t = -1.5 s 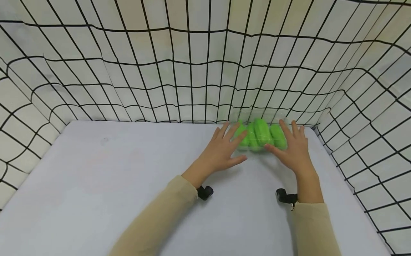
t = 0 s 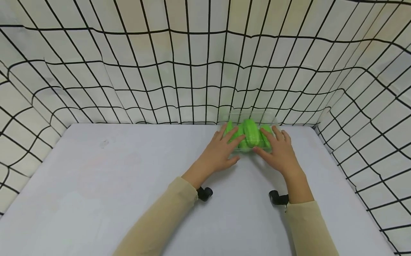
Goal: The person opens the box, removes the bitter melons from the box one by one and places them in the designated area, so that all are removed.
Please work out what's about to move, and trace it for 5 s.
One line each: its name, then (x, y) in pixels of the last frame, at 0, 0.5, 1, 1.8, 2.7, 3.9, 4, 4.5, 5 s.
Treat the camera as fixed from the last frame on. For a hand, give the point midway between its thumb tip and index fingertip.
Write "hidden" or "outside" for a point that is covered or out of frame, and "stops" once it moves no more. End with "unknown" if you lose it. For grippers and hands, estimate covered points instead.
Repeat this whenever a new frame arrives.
clear plastic clamshell box: (249, 134) (243, 135) (235, 137) (227, 139) (218, 142) (207, 148) stops
green bitter melon: (251, 132) (246, 134) (238, 135) (229, 137) (220, 140) (208, 149) stops
left hand: (234, 147) (228, 148) (220, 152) (211, 155) (200, 157) (162, 141) (161, 142) (166, 145) (166, 146)
right hand: (249, 139) (245, 140) (238, 142) (229, 145) (220, 150) (209, 161) stops

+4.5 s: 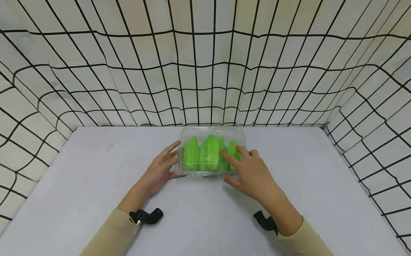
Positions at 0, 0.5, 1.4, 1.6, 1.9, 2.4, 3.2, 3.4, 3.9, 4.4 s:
right hand: (214, 164) (214, 163) (212, 165) (209, 162) (207, 164) (203, 162) unknown

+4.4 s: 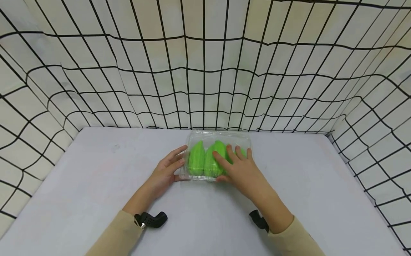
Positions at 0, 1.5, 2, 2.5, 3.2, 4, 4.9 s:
right hand: (207, 166) (214, 164) (211, 165) (211, 165) (213, 163) (234, 143) (240, 145)

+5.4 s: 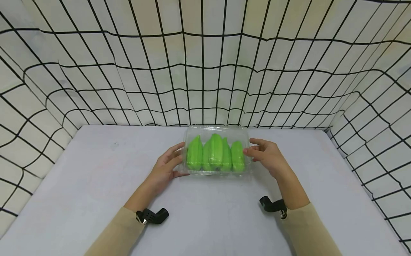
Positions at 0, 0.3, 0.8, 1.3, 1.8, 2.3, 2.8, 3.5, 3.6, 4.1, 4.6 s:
right hand: (238, 145) (238, 145) (238, 149) (237, 152) (234, 153) (234, 154) (232, 146) (225, 155) (222, 158) (221, 158) (224, 155)

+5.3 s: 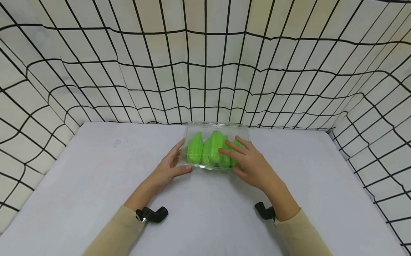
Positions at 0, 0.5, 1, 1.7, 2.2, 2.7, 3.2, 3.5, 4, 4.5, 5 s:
clear plastic clamshell box: (216, 147) (217, 148) (219, 152) (220, 153) (217, 154) (218, 150) (217, 151) (215, 154) (215, 155) (215, 159) (215, 159)
green bitter melon: (217, 147) (217, 147) (217, 147) (217, 147) (217, 147) (217, 147) (217, 147) (217, 147) (217, 147) (217, 147) (221, 175)
left hand: (180, 153) (180, 153) (175, 147) (181, 153) (178, 151) (181, 153) (179, 153) (177, 156) (178, 152) (176, 154) (176, 156)
right hand: (221, 157) (222, 156) (229, 153) (236, 140) (249, 127) (248, 128) (241, 143) (238, 149) (231, 151) (210, 153) (204, 162)

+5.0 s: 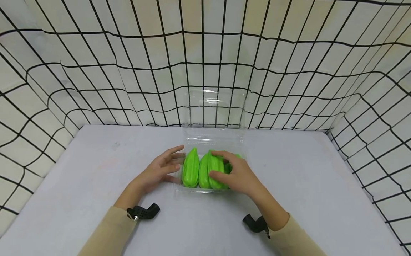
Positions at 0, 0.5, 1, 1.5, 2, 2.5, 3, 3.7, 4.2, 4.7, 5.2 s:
green bitter melon: (216, 170) (229, 156) (250, 144) (254, 146) (266, 142) (268, 143) (261, 151) (259, 150) (257, 145) stops
right hand: (202, 163) (223, 147) (245, 137) (247, 136) (263, 133) (262, 133) (256, 141) (251, 147) (250, 148) (249, 147) (246, 140)

